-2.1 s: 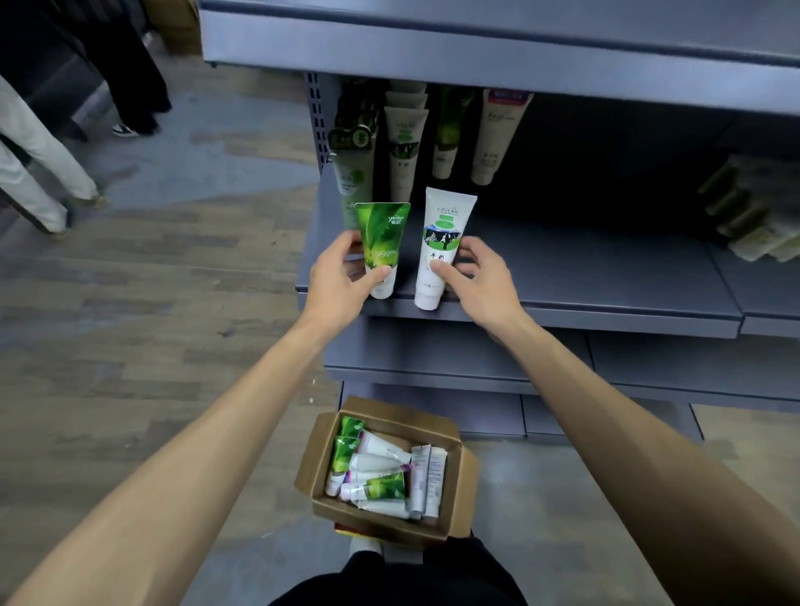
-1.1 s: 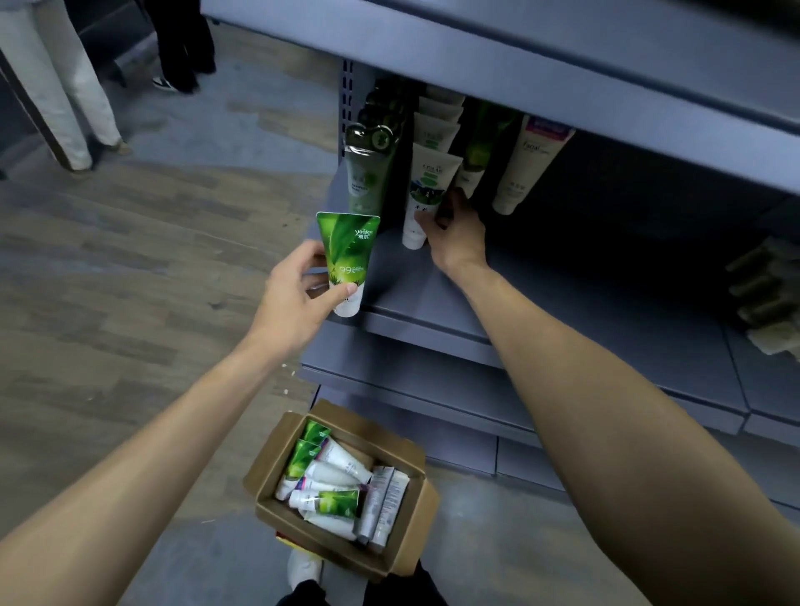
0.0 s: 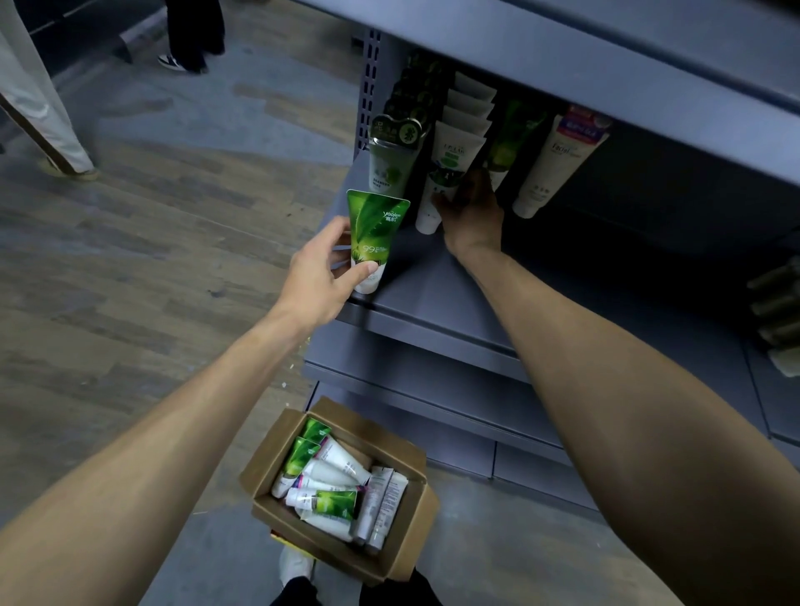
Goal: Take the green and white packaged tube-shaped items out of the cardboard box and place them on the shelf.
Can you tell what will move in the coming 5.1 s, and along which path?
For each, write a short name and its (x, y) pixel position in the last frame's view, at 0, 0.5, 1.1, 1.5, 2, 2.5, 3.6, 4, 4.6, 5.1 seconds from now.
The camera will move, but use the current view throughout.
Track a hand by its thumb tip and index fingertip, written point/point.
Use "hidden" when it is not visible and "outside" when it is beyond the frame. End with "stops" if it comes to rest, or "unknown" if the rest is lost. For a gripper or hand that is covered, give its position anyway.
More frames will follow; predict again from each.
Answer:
green tube with white cap: (372, 237) (372, 238) (422, 249) (470, 233) (505, 188) (505, 167) (500, 183) stops
left hand: (375, 266)/(367, 231) (375, 266)/(370, 233) (392, 294)/(378, 252) (412, 282)/(406, 249) (440, 283)/(421, 254) (437, 275)/(416, 255) (438, 299)/(416, 265) (419, 380)/(421, 340) (404, 425)/(403, 387) (390, 510)/(387, 477)
right hand: (438, 194)/(459, 180) (433, 219)/(456, 212) (420, 271)/(436, 247) (468, 245)/(482, 224) (505, 197)/(517, 188) (502, 176)/(516, 162) (497, 251)/(519, 233) (490, 357)/(502, 344) (461, 420)/(462, 402) (444, 486)/(442, 469)

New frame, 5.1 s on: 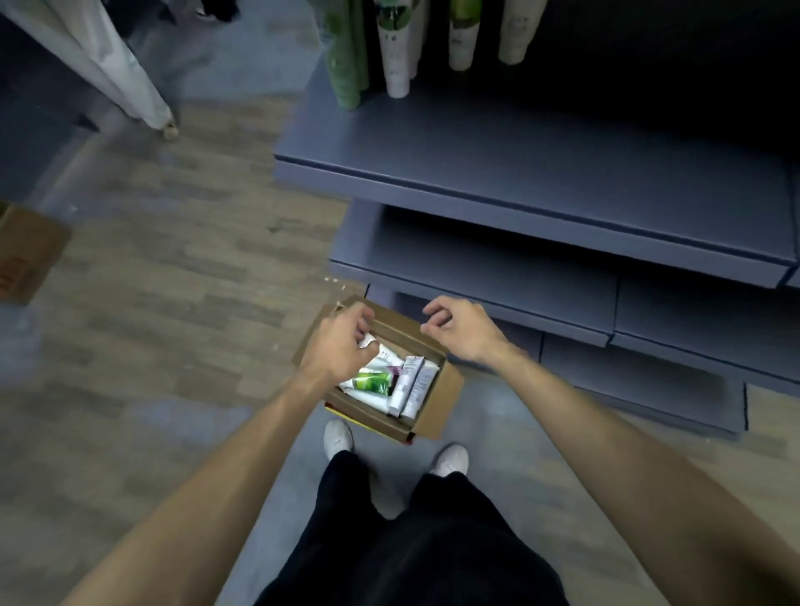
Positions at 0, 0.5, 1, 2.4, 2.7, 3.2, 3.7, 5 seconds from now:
white tube with green cow label: (405, 384) (405, 384) (405, 384) (404, 378) (400, 376) (397, 376) (404, 373) (401, 230)
green tube with white cap: (368, 381) (368, 381) (368, 381) (367, 384) (365, 381) (365, 383) (364, 375) (344, 227)
left hand: (374, 345)/(373, 321) (311, 347)/(315, 330) (321, 373)/(324, 365) (351, 379)/(362, 376) (349, 379)/(359, 373) (352, 384)/(358, 373) (352, 377)/(362, 366) (331, 237)/(342, 217)
right hand: (422, 326)/(424, 316) (378, 322)/(385, 315) (371, 365)/(378, 359) (402, 380)/(411, 381) (401, 382)/(401, 381) (397, 381)/(396, 378) (394, 380)/(404, 376) (389, 254)/(415, 235)

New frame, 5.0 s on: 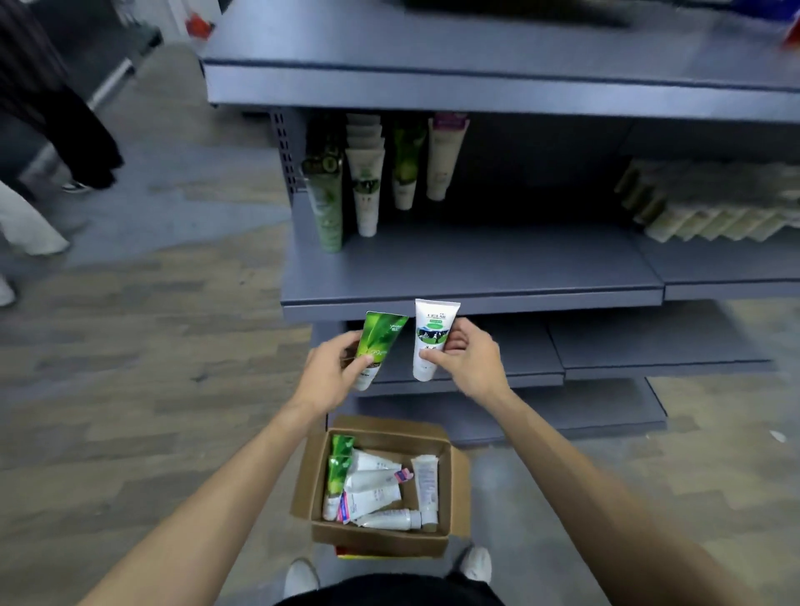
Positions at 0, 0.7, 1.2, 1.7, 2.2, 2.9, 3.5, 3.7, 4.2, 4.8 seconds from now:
white tube with green cow label: (432, 336) (403, 265) (382, 236) (371, 219) (367, 210) stops
green tube with white cap: (376, 347) (350, 298) (315, 281) (308, 276) (309, 274) (297, 279) (306, 284) (335, 284) (452, 283) (485, 251)
left hand: (371, 359)/(371, 339) (343, 312)/(346, 288) (314, 296)/(315, 275) (307, 293)/(307, 270) (309, 292)/(308, 270) (296, 298)/(297, 276) (303, 303)/(305, 282) (333, 298)/(333, 279) (439, 298)/(447, 276) (447, 299)/(435, 273)
right hand: (425, 358)/(438, 337) (394, 283)/(406, 263) (377, 255)/(390, 240) (366, 234)/(380, 219) (363, 224)/(378, 209) (364, 217)/(379, 200) (367, 246)/(400, 215) (369, 291)/(378, 264) (451, 294)/(455, 277) (484, 258)/(486, 249)

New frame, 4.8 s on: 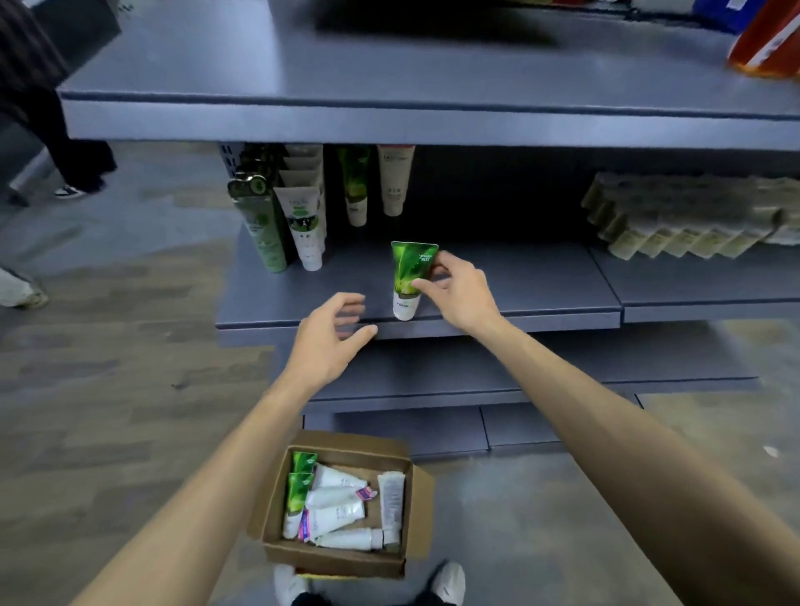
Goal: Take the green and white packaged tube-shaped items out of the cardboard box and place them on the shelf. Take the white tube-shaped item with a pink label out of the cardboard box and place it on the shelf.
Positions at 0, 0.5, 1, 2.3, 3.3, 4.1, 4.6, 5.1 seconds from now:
green tube with white cap: (410, 277) (369, 245) (364, 215) (356, 198) stops
left hand: (373, 326)/(364, 298) (309, 306)/(304, 283) (329, 300)/(324, 283) (309, 291)/(307, 277) (317, 334)/(322, 317) (337, 455)/(342, 434) (312, 479)/(315, 464) (297, 506)/(306, 490)
right hand: (417, 282)/(420, 272) (371, 247)/(378, 239) (371, 215)/(379, 205) (358, 192)/(365, 182) (368, 294)/(380, 285) (395, 422)/(398, 413) (400, 473)/(395, 468) (371, 504)/(370, 498)

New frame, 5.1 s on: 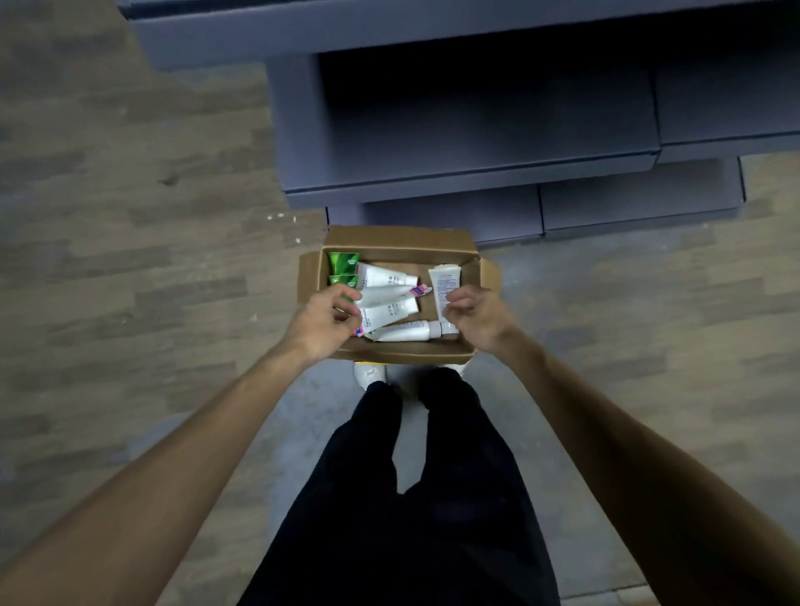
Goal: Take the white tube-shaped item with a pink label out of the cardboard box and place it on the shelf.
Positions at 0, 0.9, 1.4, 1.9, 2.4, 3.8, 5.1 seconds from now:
white tube with pink label: (445, 295) (444, 286) (443, 279) (433, 286) (431, 282) (463, 197) outside
white tube with pink label: (390, 295) (397, 293) (397, 292) (393, 276) (389, 277) (357, 221) outside
left hand: (355, 321)/(363, 304) (380, 307)/(373, 288) (372, 297)/(375, 282) (381, 291)/(372, 280) (382, 296)/(370, 289) (355, 254)/(350, 219) outside
right hand: (445, 312)/(443, 306) (434, 300)/(454, 285) (438, 289)/(444, 280) (426, 292)/(441, 287) (434, 296)/(444, 280) (451, 233)/(468, 187) outside

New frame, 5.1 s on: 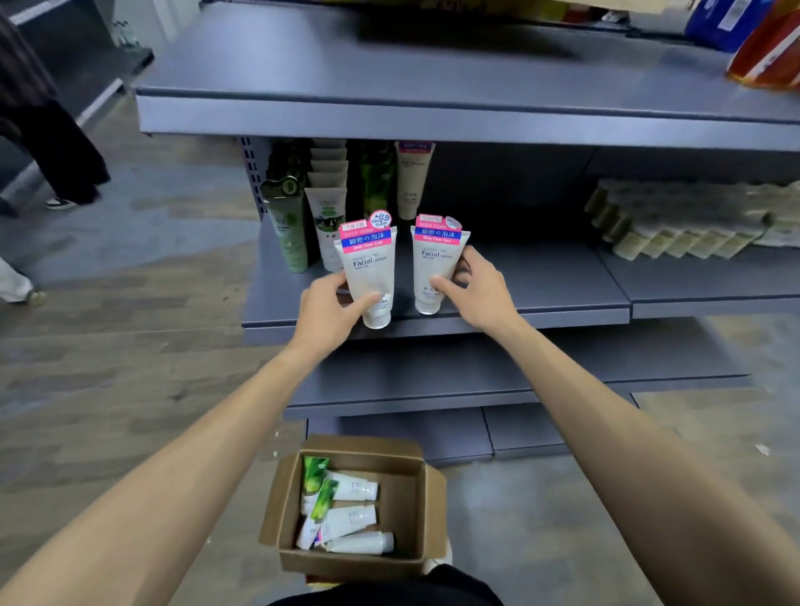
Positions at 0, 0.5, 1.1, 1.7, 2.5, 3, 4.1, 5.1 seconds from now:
white tube with pink label: (435, 264) (452, 247) (441, 220) (422, 192) (419, 189) (420, 185) (422, 160) (422, 160)
white tube with pink label: (370, 270) (390, 256) (386, 255) (388, 242) (390, 239) (392, 238) (420, 216) (421, 203)
left hand: (378, 295)/(372, 277) (396, 277)/(388, 261) (397, 275)/(387, 262) (398, 263)/(387, 247) (399, 262)/(389, 247) (398, 261)/(390, 248) (400, 264)/(386, 235) (387, 292)/(379, 271)
right hand: (433, 282)/(440, 256) (447, 263)/(453, 243) (436, 234)/(440, 219) (416, 204)/(422, 188) (415, 202)/(419, 185) (415, 202)/(427, 179) (430, 221)/(431, 223) (425, 216)/(430, 214)

